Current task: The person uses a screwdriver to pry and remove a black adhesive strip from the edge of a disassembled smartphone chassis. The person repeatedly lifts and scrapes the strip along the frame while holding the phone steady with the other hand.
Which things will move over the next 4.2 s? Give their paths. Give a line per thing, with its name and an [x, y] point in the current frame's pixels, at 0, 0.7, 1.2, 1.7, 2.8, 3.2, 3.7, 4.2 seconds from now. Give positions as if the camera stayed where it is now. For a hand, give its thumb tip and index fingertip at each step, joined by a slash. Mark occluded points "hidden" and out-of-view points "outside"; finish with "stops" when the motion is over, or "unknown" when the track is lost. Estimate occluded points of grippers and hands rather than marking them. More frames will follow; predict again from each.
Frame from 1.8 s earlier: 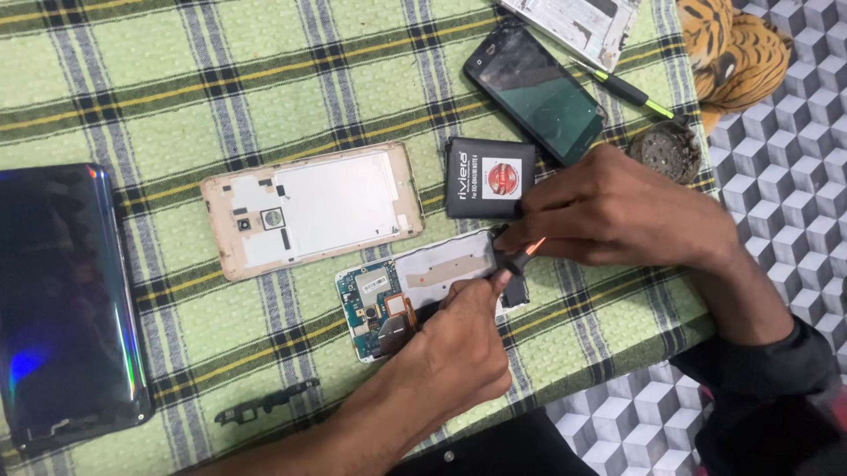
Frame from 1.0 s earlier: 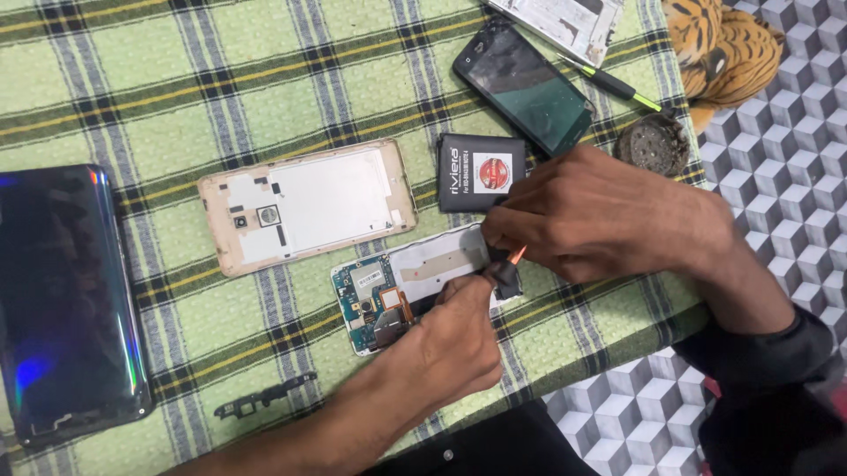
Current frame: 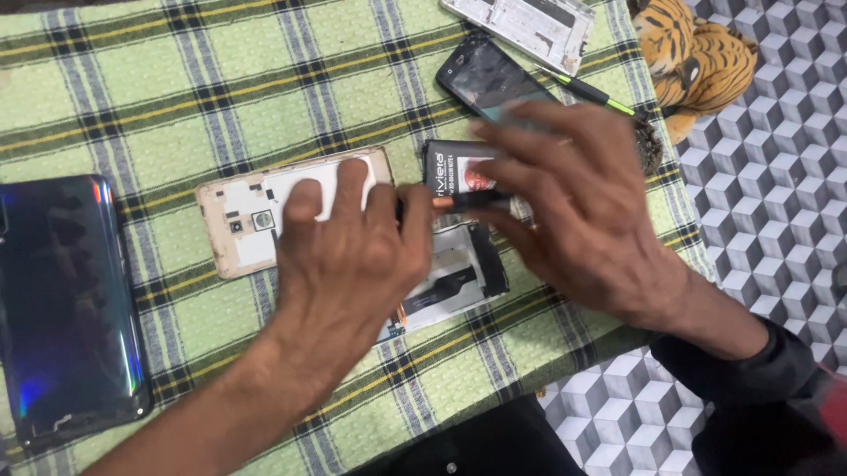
orange and black screwdriver: [457, 201] [390, 149] [400, 158] [407, 163] [653, 182] [640, 241] [704, 288] [641, 241]
open smartphone chassis with circuit board: [417, 284] [425, 295] [426, 294] [431, 294] [432, 279] [433, 273] [420, 281] [411, 286]
left hand: [409, 209]/[400, 199] [386, 185]/[340, 185] [406, 188]/[349, 200] [410, 192]/[353, 203] [498, 324]/[482, 250] [502, 319]/[513, 246] [505, 303]/[498, 243] [463, 307]/[487, 254]
right hand: [492, 207]/[511, 182] [526, 312]/[500, 222] [527, 310]/[501, 219] [541, 300]/[505, 214] [709, 158]/[671, 157] [657, 251]/[659, 208] [675, 261]/[668, 208] [612, 251]/[624, 233]

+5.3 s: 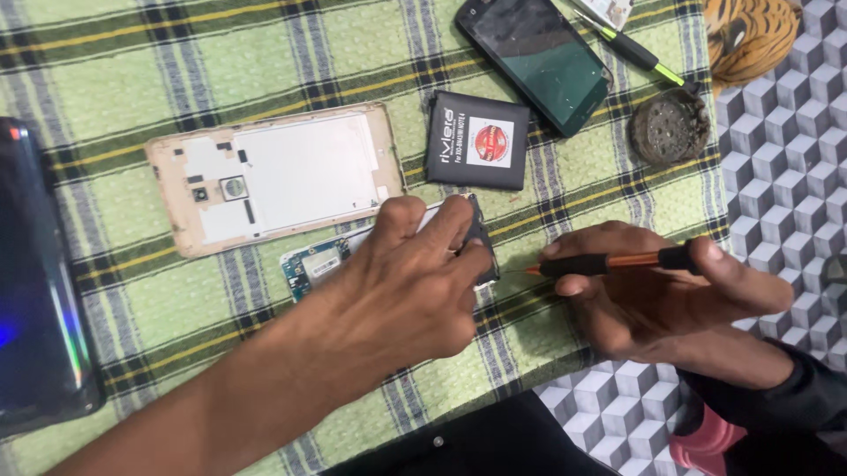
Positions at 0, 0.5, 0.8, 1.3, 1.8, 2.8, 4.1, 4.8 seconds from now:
orange and black screwdriver: [606, 263] [584, 265] [578, 280] [604, 251] [596, 270] [568, 281] [560, 281] [568, 281]
left hand: [408, 307]/[406, 313] [399, 288]/[399, 293] [414, 293]/[393, 305] [402, 295]/[405, 291] [414, 302]/[423, 291] [427, 301]/[423, 303] outside/[502, 474] outside
right hand: [676, 249]/[627, 272] [651, 238]/[576, 268] [663, 271]/[554, 274] [573, 248]/[645, 192] [635, 273]/[579, 221] [619, 263]/[533, 280] [610, 275]/[552, 289] [527, 305]/[607, 265]

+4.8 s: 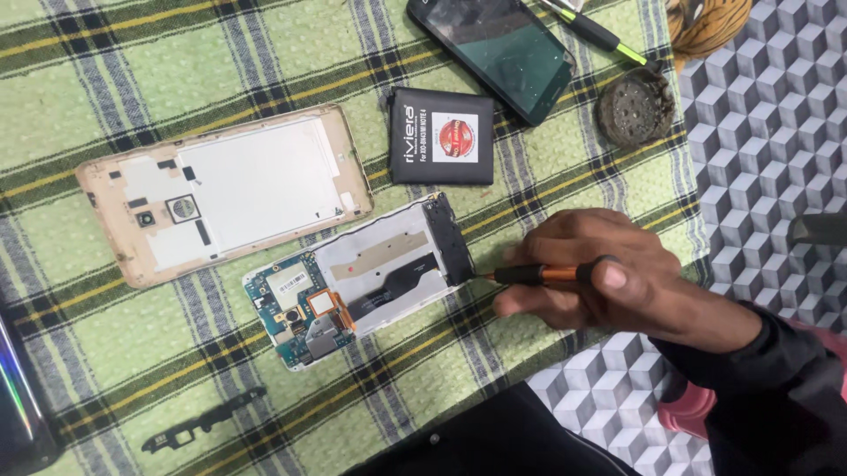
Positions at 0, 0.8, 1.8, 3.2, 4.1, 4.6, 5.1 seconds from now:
orange and black screwdriver: [544, 274] [538, 270] [532, 288] [545, 271] [546, 279] [543, 274] [541, 303]
left hand: outside outside [395, 283]/[393, 274] [378, 279]/[369, 283] [389, 278]/[369, 289] [377, 281]/[366, 291] [474, 307]/[526, 253]
right hand: [506, 299]/[580, 259] [589, 257]/[511, 273] [562, 276]/[502, 279] [605, 253]/[558, 280] [507, 273]/[534, 262] [589, 262]/[528, 287] [555, 312]/[516, 279]

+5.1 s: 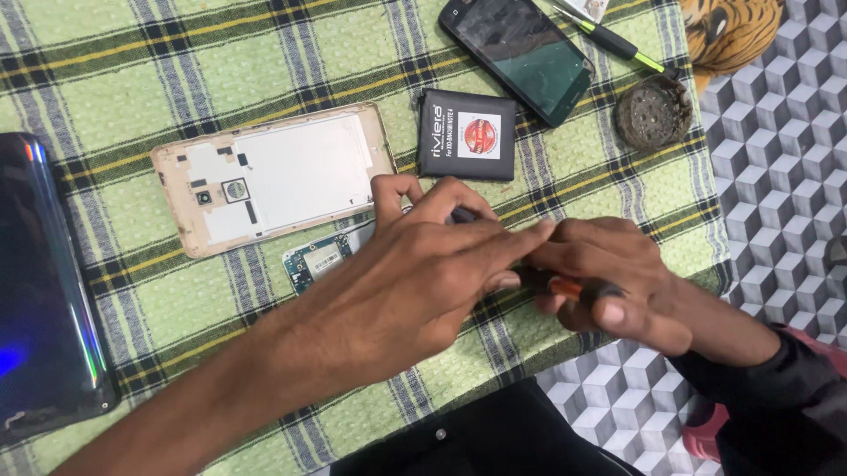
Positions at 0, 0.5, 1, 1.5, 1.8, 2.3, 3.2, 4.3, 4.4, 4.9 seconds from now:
orange and black screwdriver: [556, 284] [546, 258] [552, 270] [549, 272] [547, 278] [543, 263] [540, 265] [543, 269] [542, 272] [556, 231]
open smartphone chassis with circuit board: [389, 266] [392, 261] [400, 286] [395, 289] [392, 289] [392, 299] [390, 292] [389, 290] [391, 300] [397, 296]
left hand: [492, 285]/[543, 235] [509, 271]/[531, 270] [514, 286]/[548, 269] [507, 286]/[539, 261] [514, 288]/[553, 269] [525, 281]/[537, 268] [529, 283]/[529, 284] [518, 286]/[537, 288] [523, 291]/[546, 283] [490, 316]/[427, 233]
right hand: [569, 291]/[533, 263] [584, 238]/[594, 240] [579, 256]/[578, 256] [586, 256]/[583, 262] [578, 263]/[586, 272] [592, 234]/[583, 243] [583, 238]/[586, 246] [599, 250]/[595, 254] [592, 251]/[585, 251] [546, 252]/[620, 207]

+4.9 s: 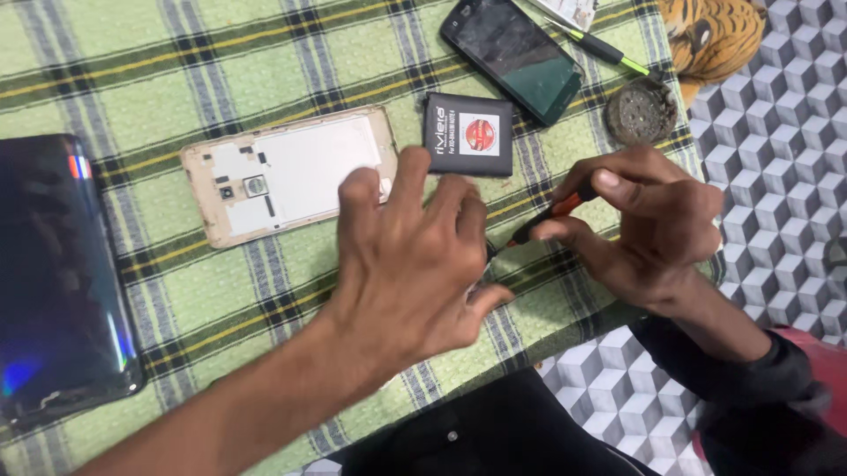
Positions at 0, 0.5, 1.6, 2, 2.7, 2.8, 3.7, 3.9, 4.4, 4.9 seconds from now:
orange and black screwdriver: [555, 212] [554, 233] [540, 260] [544, 247] [545, 270] [544, 263] [545, 256] [548, 248] stops
open smartphone chassis with circuit board: [408, 282] [399, 270] stops
left hand: [496, 299]/[435, 222] [438, 301]/[401, 280] [451, 297]/[417, 289] [445, 300]/[410, 285] [449, 306]/[418, 289] [453, 305]/[415, 287] [461, 297]/[411, 216] [454, 298]/[403, 240] [454, 298]/[404, 263] [450, 301]/[401, 242]
right hand: [547, 233]/[612, 185] [562, 235]/[618, 202] [552, 280]/[574, 265] [543, 252]/[564, 229] [534, 291]/[524, 262] [533, 270]/[543, 246] [528, 278]/[572, 230] [519, 266]/[574, 215] [529, 257]/[568, 218] [508, 269]/[555, 213]

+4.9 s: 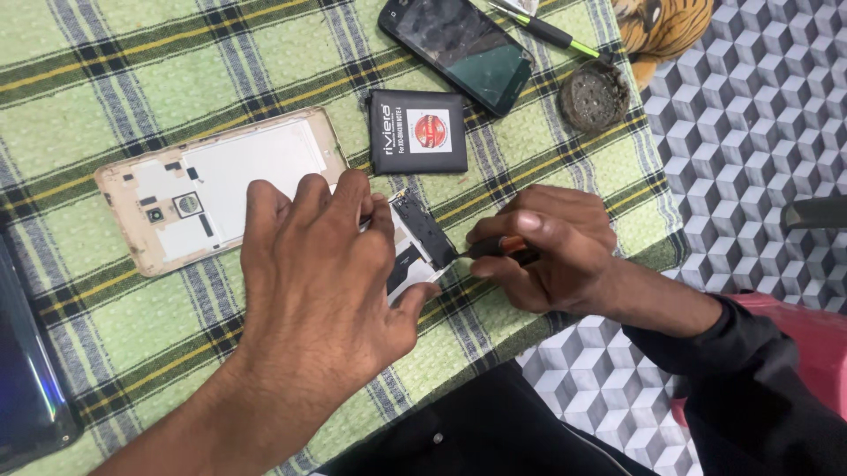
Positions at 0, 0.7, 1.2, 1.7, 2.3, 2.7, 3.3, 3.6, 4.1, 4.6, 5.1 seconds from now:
orange and black screwdriver: [502, 246] [492, 248] [490, 251] [495, 263] [499, 231] [498, 246] [545, 227] [539, 210] [571, 177] [545, 183] [550, 180]
open smartphone chassis with circuit board: [357, 278] [355, 277] [355, 277] [355, 276] [356, 274] [356, 272] [359, 274] [357, 272] [360, 273] [362, 273] [366, 296]
left hand: [416, 304]/[361, 247] [414, 305]/[362, 227] [416, 307]/[364, 227] [421, 300]/[369, 255] [418, 299]/[365, 263] [418, 299]/[368, 269] [423, 300]/[362, 251] [428, 298]/[366, 232] [426, 294]/[369, 205] [431, 295]/[371, 210] [394, 349]/[403, 265]
right hand: [470, 268]/[506, 209] [475, 256]/[512, 225] [490, 243]/[508, 228] [475, 273]/[492, 239] [510, 219]/[514, 184] [500, 241]/[506, 231] [533, 221]/[597, 194] [534, 206]/[588, 149] [577, 172]/[622, 120] [530, 191]/[543, 153] [544, 185]/[574, 147]

